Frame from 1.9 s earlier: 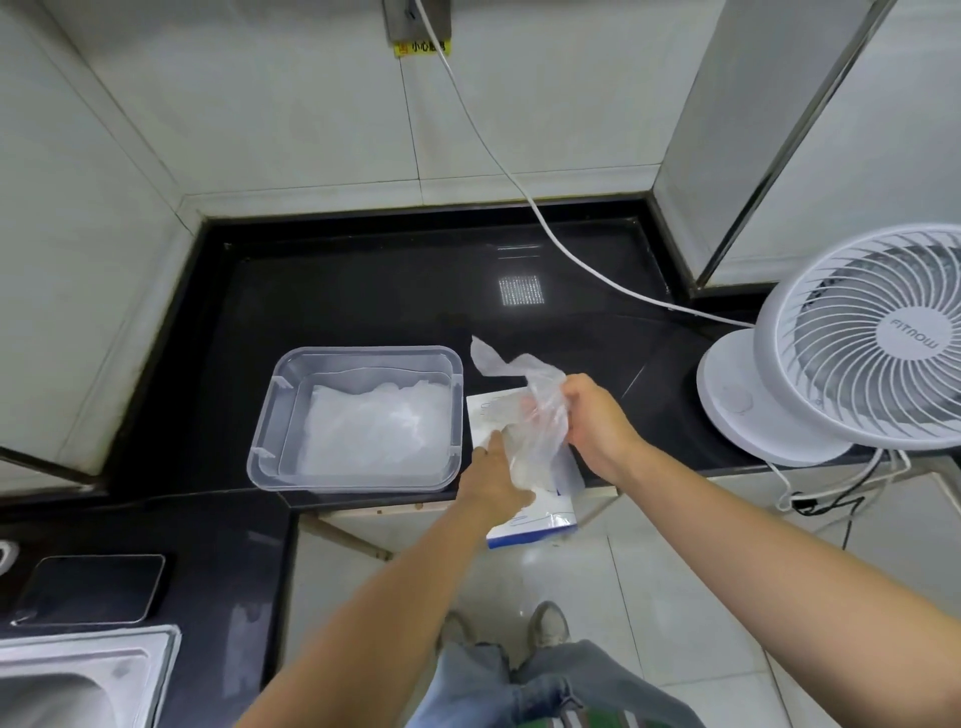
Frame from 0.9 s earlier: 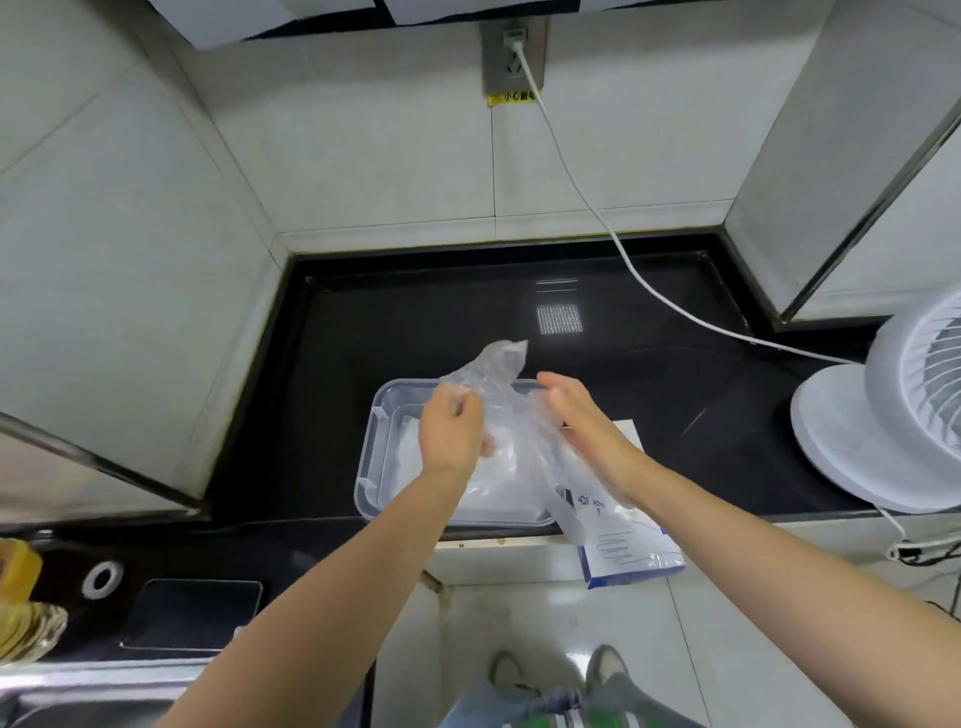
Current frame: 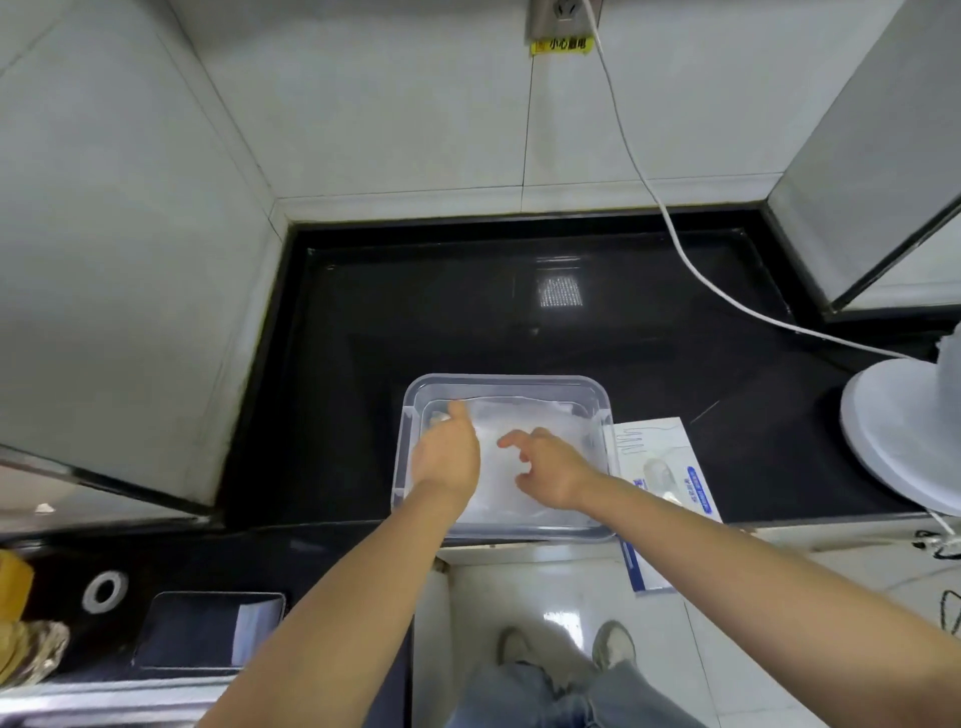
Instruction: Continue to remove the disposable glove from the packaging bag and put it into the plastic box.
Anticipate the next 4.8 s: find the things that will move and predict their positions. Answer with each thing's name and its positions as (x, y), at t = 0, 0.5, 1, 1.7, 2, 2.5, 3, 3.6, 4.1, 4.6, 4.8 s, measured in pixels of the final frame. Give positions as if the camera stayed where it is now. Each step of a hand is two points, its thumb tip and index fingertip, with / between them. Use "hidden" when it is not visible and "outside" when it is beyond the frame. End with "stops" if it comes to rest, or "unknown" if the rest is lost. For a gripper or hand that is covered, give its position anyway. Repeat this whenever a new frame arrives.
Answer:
clear disposable glove: (503, 462) (504, 464) (529, 472) (529, 472) hidden hidden hidden hidden hidden hidden hidden
clear disposable glove: hidden hidden hidden hidden (681, 506) (693, 470) (727, 453) (647, 488) (546, 466) (502, 464) (503, 469)
left hand: (460, 426)/(449, 404) (486, 502)/(478, 433) (489, 448)/(478, 438) (674, 523)/(658, 473) (670, 541)/(631, 457) (670, 543)/(630, 460) (721, 448)/(716, 429) (584, 425)/(596, 421) (482, 412)/(496, 433) (462, 444)/(448, 405) (470, 440)/(464, 408)
right hand: (517, 473)/(496, 437) (521, 511)/(509, 439) (545, 421)/(527, 419) (681, 493)/(666, 491) (669, 498)/(677, 505) (698, 443)/(692, 456) (738, 428)/(710, 437) (632, 439)/(627, 479) (590, 410)/(589, 416) (520, 461)/(511, 420) (515, 481)/(502, 428)

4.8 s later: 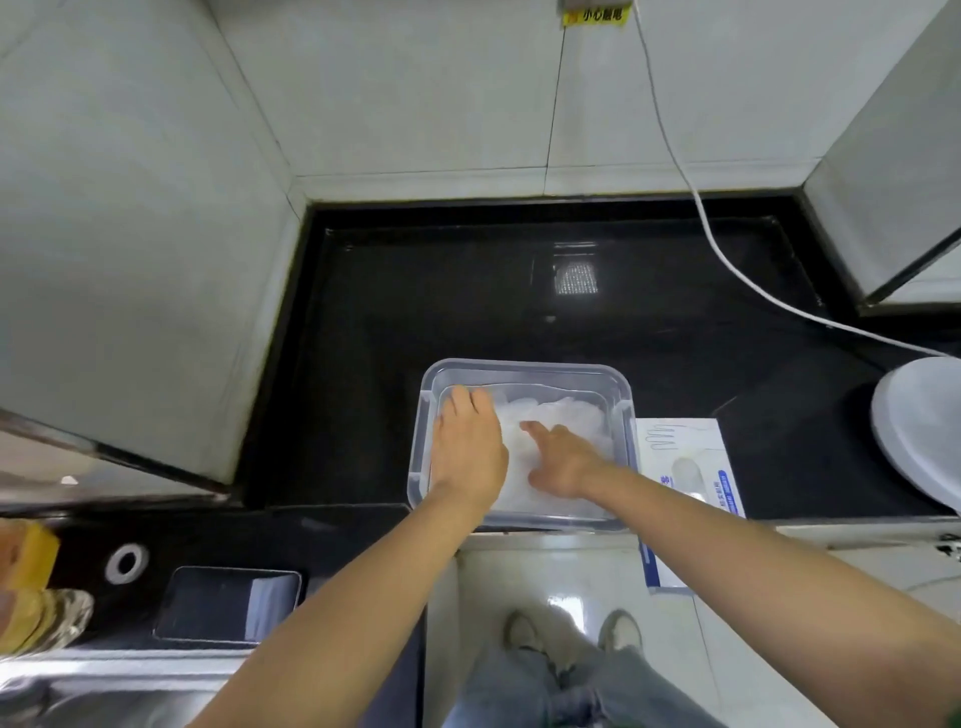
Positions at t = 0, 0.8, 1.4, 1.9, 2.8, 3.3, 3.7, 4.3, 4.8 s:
clear disposable glove: hidden hidden hidden (767, 537) (876, 514) (840, 523) (709, 496) (568, 450) (523, 453)
left hand: (487, 428)/(482, 395) (505, 466)/(493, 413) (716, 500)/(701, 466) (693, 541)/(662, 463) (696, 505)/(671, 461) (717, 405)/(716, 417) (602, 399)/(605, 406) (487, 415)/(493, 412) (497, 425)/(491, 390)
right hand: (532, 470)/(520, 416) (536, 446)/(530, 424) (700, 509)/(686, 485) (700, 487)/(709, 500) (757, 441)/(746, 403) (756, 474)/(693, 416) (658, 436)/(657, 383) (617, 377)/(618, 338) (530, 486)/(512, 433)

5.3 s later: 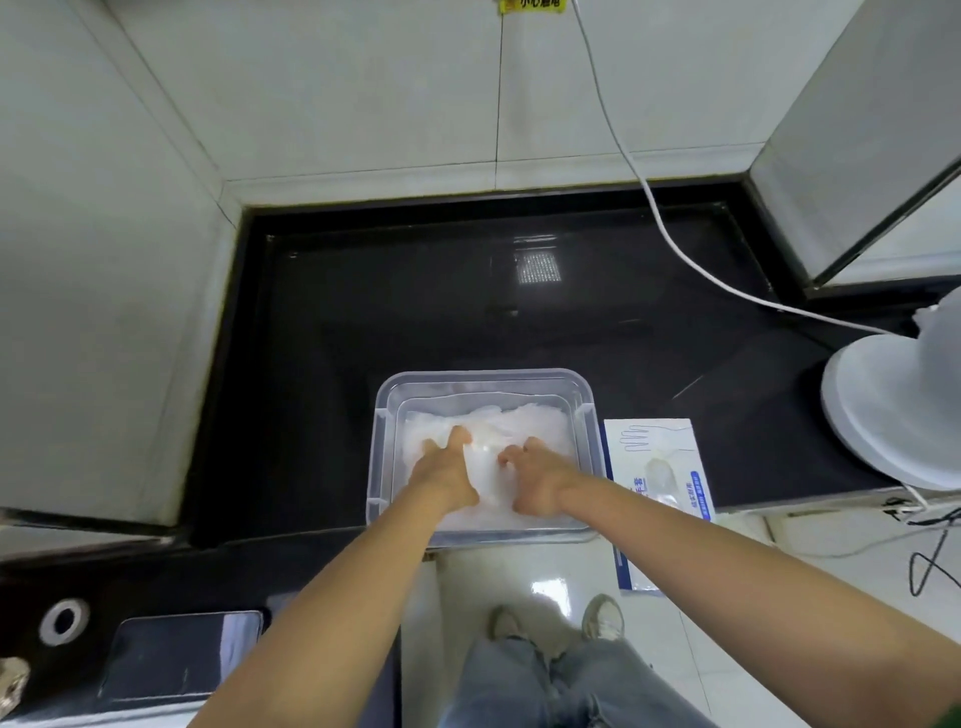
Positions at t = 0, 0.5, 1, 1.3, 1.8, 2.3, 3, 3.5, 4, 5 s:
clear disposable glove: (490, 462) (541, 489) (541, 489) hidden hidden hidden hidden hidden hidden hidden
clear disposable glove: hidden hidden hidden (666, 499) (673, 473) (714, 442) (628, 486) (548, 477) (511, 469) (486, 461)
left hand: (473, 496)/(466, 433) (510, 418)/(510, 408) (676, 509)/(654, 448) (658, 534)/(636, 447) (661, 531)/(634, 445) (677, 451)/(669, 436) (581, 421)/(572, 390) (507, 420)/(467, 395) (451, 434)/(457, 453) (455, 495)/(453, 424)
right hand: (516, 497)/(497, 453) (591, 396)/(577, 404) (668, 507)/(658, 485) (670, 487)/(672, 501) (668, 469)/(686, 479) (733, 446)/(704, 400) (632, 416)/(581, 441) (565, 442)/(579, 422) (562, 410)/(557, 375) (513, 503)/(501, 419)

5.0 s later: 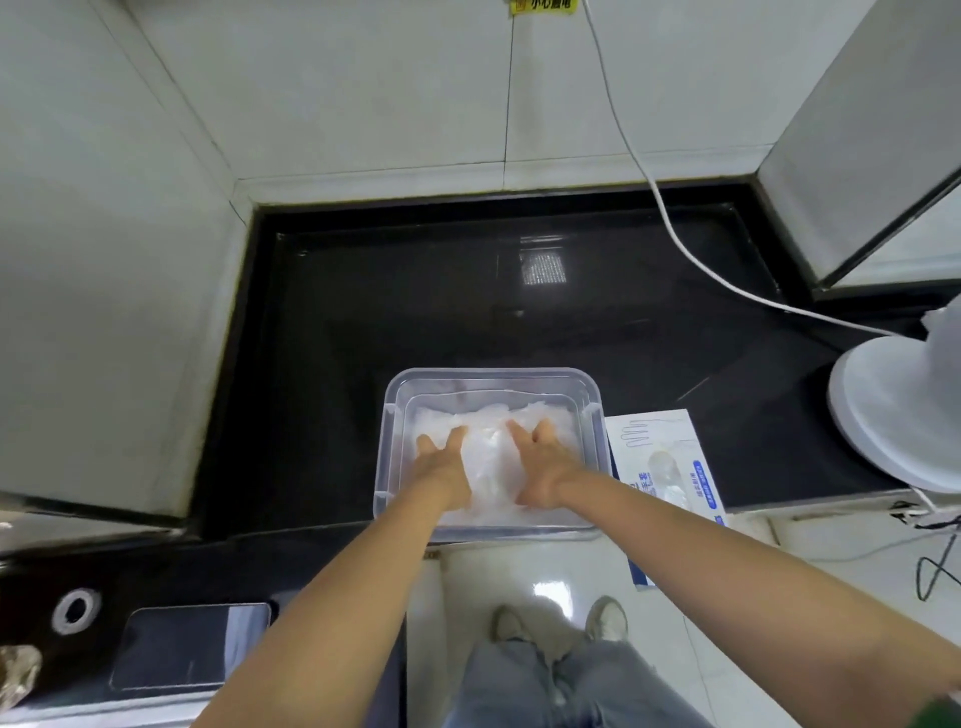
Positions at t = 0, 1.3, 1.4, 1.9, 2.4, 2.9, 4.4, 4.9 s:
clear disposable glove: hidden (695, 508) (715, 503) (760, 444) (726, 480) (678, 505) (490, 457) (527, 477)
left hand: (462, 492)/(460, 421) (677, 549)/(653, 466) (679, 549)/(650, 467) (673, 517)/(653, 458) (666, 413)/(658, 409) (585, 417)/(577, 422) (475, 500)/(464, 423) (482, 424)/(473, 415)
right hand: (519, 500)/(508, 417) (661, 482)/(669, 492) (669, 460)/(674, 465) (731, 407)/(721, 382) (699, 435)/(679, 374) (624, 452)/(622, 421) (505, 493)/(496, 430) (562, 405)/(543, 407)

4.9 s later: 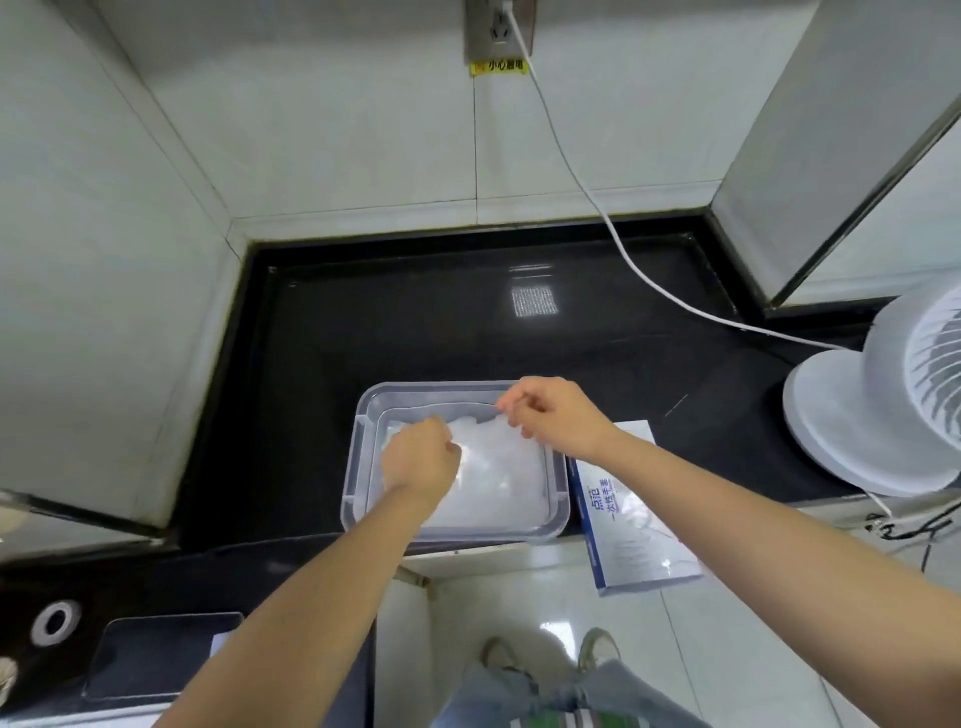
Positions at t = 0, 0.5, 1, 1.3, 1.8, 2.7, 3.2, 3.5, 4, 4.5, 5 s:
clear disposable glove: hidden hidden (656, 495) (671, 442) (663, 408) (517, 447) (474, 470) (457, 467) (458, 465) (465, 477) (465, 477)
left hand: (448, 434)/(442, 427) (643, 504)/(630, 468) (634, 549)/(609, 467) (636, 547)/(607, 475) (620, 393)/(628, 396) (471, 420)/(470, 429) (418, 441)/(414, 447) (431, 445)/(405, 422) (446, 490)/(429, 436) (421, 436)/(425, 412) (618, 473)/(622, 461)
right hand: (519, 413)/(502, 415) (633, 499)/(622, 480) (640, 458)/(645, 465) (689, 404)/(687, 408) (652, 438)/(635, 435) (505, 420)/(518, 418) (549, 381)/(540, 355) (471, 471)/(464, 431) (471, 471)/(472, 427) (485, 398)/(475, 401) (630, 486)/(624, 486)

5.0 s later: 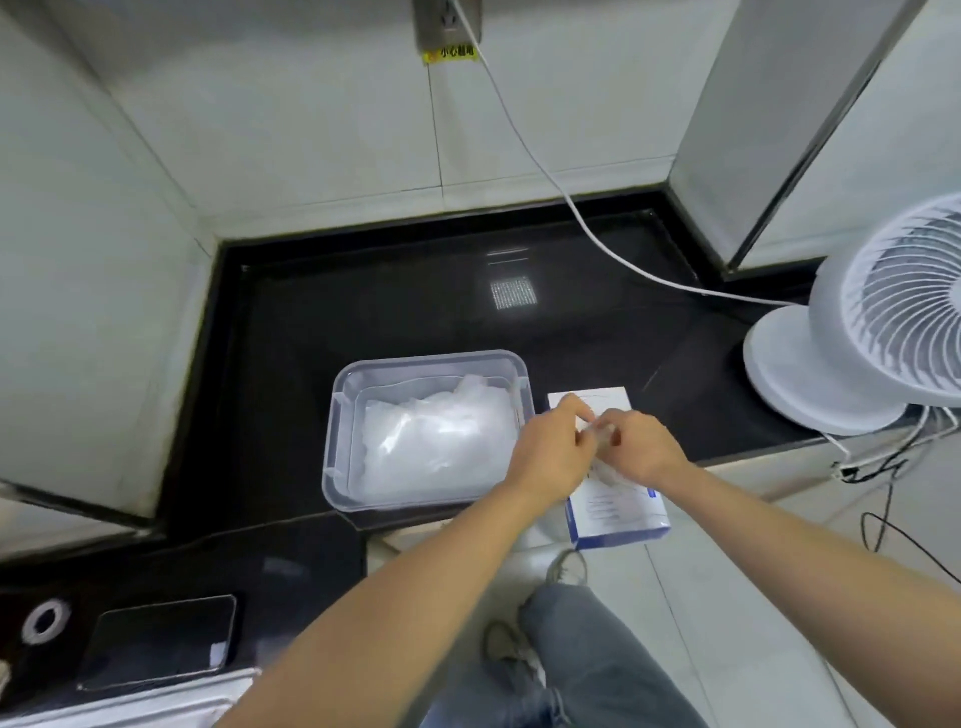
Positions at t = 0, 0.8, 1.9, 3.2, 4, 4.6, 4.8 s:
clear disposable glove: hidden (616, 415) (545, 407) (451, 430) (449, 439) (449, 439) hidden
left hand: (584, 425)/(588, 414) (608, 480)/(579, 427) (483, 388)/(491, 387) (420, 410)/(423, 393) (420, 410)/(419, 406) (620, 445)/(594, 419) (613, 483)/(579, 422)
right hand: (600, 441)/(596, 443) (627, 380)/(627, 391) (573, 345)/(533, 372) (442, 465)/(434, 422) (455, 386)/(443, 384) (609, 449)/(593, 429) (609, 445)/(593, 439)

